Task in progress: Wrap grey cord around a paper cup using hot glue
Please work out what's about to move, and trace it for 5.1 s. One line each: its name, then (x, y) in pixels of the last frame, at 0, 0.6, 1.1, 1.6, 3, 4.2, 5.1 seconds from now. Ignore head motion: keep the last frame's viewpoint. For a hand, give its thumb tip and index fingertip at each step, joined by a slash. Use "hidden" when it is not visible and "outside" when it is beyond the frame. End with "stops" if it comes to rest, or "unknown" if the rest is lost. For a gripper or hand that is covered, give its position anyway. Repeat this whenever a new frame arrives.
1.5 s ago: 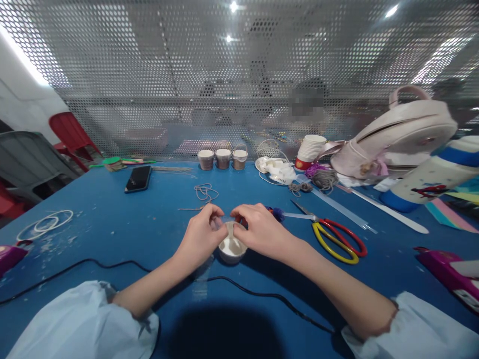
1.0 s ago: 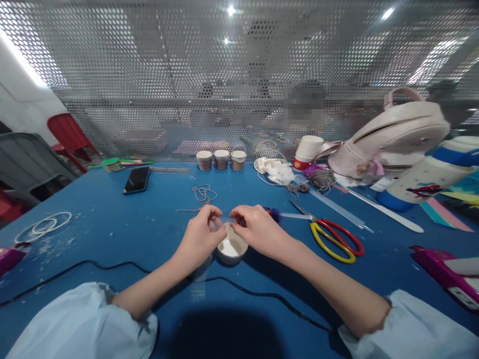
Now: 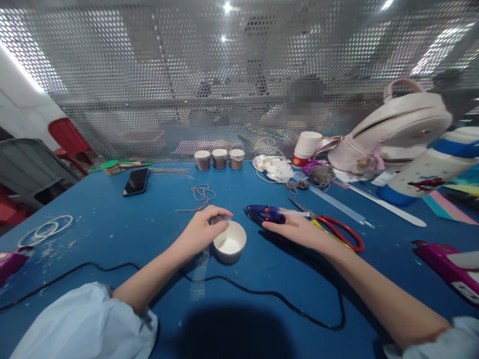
blue hot glue gun: (266, 214) (277, 225) (254, 247) (248, 255) (281, 216) (267, 220) (267, 221)
sheer translucent ribbon: (213, 223) (212, 223) (203, 260) (203, 263) (203, 265) (205, 259) (204, 269)
left hand: (228, 222)/(232, 219) (225, 221)/(227, 223) (224, 223)/(226, 225) (222, 225)/(224, 227) (225, 224)/(227, 225) stops
right hand: (264, 222)/(265, 222) (272, 234)/(272, 237) (263, 254)/(260, 253) (264, 254)/(260, 262) (274, 223)/(280, 229) (265, 227)/(269, 231) (265, 229)/(270, 233)

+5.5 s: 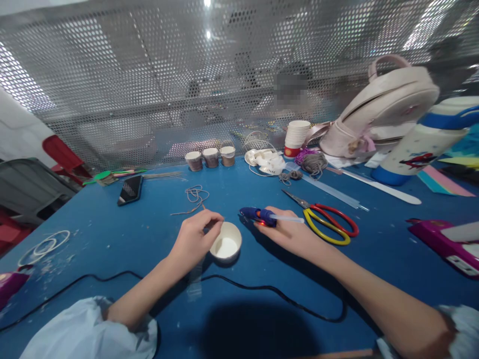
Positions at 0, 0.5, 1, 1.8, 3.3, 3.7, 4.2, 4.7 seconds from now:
sheer translucent ribbon: (198, 269) (198, 269) (208, 226) (206, 228) (223, 223) stops
left hand: (219, 222)/(224, 226) (218, 222)/(222, 219) (214, 228)/(217, 217) (214, 225)/(215, 217) (219, 226)/(220, 227) stops
right hand: (258, 224)/(265, 228) (256, 217)/(254, 219) (276, 233)/(281, 230) (229, 221)/(226, 227) (233, 223)/(229, 229) (234, 224)/(229, 229) (232, 227)/(228, 228) (232, 223)/(229, 228)

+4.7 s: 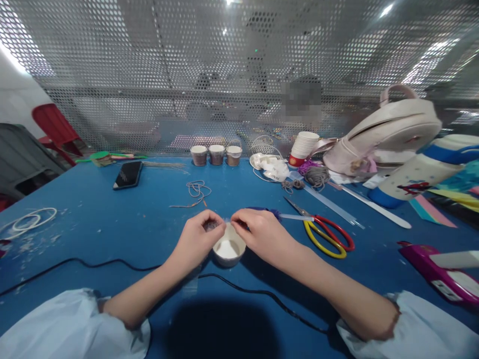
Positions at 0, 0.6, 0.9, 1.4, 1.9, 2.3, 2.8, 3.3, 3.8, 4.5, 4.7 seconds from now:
blue hot glue gun: (272, 212) (272, 212) (272, 212) (272, 212) (272, 212) (272, 212) (272, 212) (272, 212) (265, 218) (290, 224) (289, 270)
cord-wrapped paper cup: (228, 247) (230, 248) (230, 249) (231, 251) (232, 252) (233, 255) (234, 256) (233, 253) stops
sheer translucent ribbon: (227, 222) (227, 224) (227, 223) (228, 224) (227, 225) (229, 228) (229, 228) (219, 229) (207, 255) stops
left hand: (224, 225)/(224, 228) (228, 225)/(224, 228) (228, 225)/(223, 228) (227, 227)/(224, 229) (229, 229)/(224, 232) (228, 230)/(224, 232) (228, 231)/(224, 233) (226, 236)/(225, 227) (220, 233)/(217, 240) (234, 222)/(231, 229) (237, 222)/(235, 229)
right hand: (235, 223)/(231, 228) (236, 223)/(233, 226) (237, 224)/(231, 227) (237, 226)/(228, 223) (242, 225)/(228, 229) (237, 232)/(230, 232) (242, 234)/(229, 230) (253, 233)/(241, 225) (279, 234)/(287, 236) (281, 233)/(281, 235) (281, 272)/(280, 270)

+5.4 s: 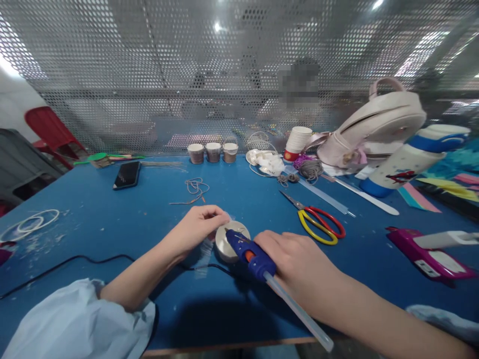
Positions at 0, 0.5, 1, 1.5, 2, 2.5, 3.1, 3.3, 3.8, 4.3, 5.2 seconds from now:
blue hot glue gun: (251, 254) (257, 240) (263, 240) (260, 240) (261, 241) (259, 247) (255, 249) (254, 249) (252, 250) (251, 252) (249, 258)
sheer translucent ribbon: (206, 251) (206, 254) (208, 245) (208, 244) (216, 216) (215, 214) stops
left hand: (231, 218)/(228, 225) (227, 220)/(222, 230) (217, 261)/(211, 239) (214, 240)/(208, 247) (229, 224)/(210, 221) (229, 223)/(215, 218) stops
right hand: (259, 255)/(262, 259) (257, 249)/(264, 260) (261, 252)/(270, 265) (260, 254)/(271, 267) (262, 253)/(273, 266) (259, 255)/(267, 264) (253, 257)/(260, 262) (251, 256)/(259, 262) (254, 258)/(253, 258) (253, 259)/(253, 259) (251, 266)/(250, 262)

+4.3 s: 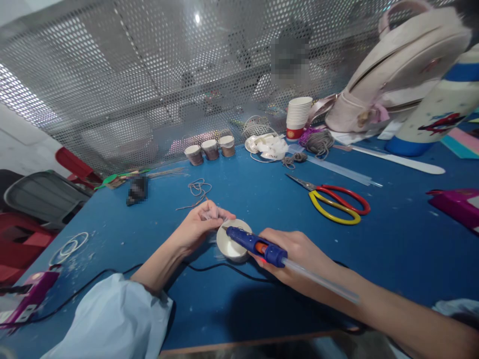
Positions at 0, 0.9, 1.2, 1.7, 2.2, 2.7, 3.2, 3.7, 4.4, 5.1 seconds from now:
blue hot glue gun: (257, 246) (256, 253) (256, 249) (258, 248) (282, 196) (272, 206) (263, 201) stops
sheer translucent ribbon: (211, 215) (211, 216) (211, 216) (211, 216) (210, 219) (209, 227) (210, 233) (212, 227) (218, 221) (221, 220)
left hand: (226, 221)/(215, 218) (227, 222)/(216, 218) (227, 222)/(216, 218) (227, 222)/(216, 218) (218, 223)/(212, 226) (213, 225)/(204, 230) (217, 221)/(215, 216) (218, 226)/(220, 224) (217, 224)/(219, 232) (221, 227)/(220, 224)
right hand: (260, 254)/(260, 253) (260, 261)/(259, 257) (259, 257)/(259, 256) (260, 255)/(263, 257) (273, 207)/(276, 220) (285, 222)/(288, 217) (252, 240)/(246, 239) (245, 246)/(247, 250) (246, 225)/(239, 228) (235, 220)/(230, 222)

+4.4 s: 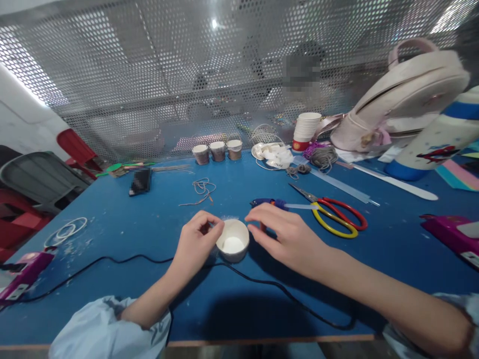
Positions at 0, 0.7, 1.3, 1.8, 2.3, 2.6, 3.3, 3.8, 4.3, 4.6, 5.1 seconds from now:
cord-wrapped paper cup: (233, 241) (235, 242) (234, 241) (236, 242) (236, 243) (236, 244) (236, 244) (239, 245) (239, 247) stops
right hand: (253, 227)/(245, 229) (240, 221)/(234, 223) (240, 219)/(237, 223) (242, 220)/(238, 224) (239, 223)/(236, 226) (240, 223)/(237, 227) (235, 226)/(235, 226) (235, 224)/(234, 227) (231, 227)/(238, 229) (239, 225)/(239, 231) (236, 230)/(241, 233)

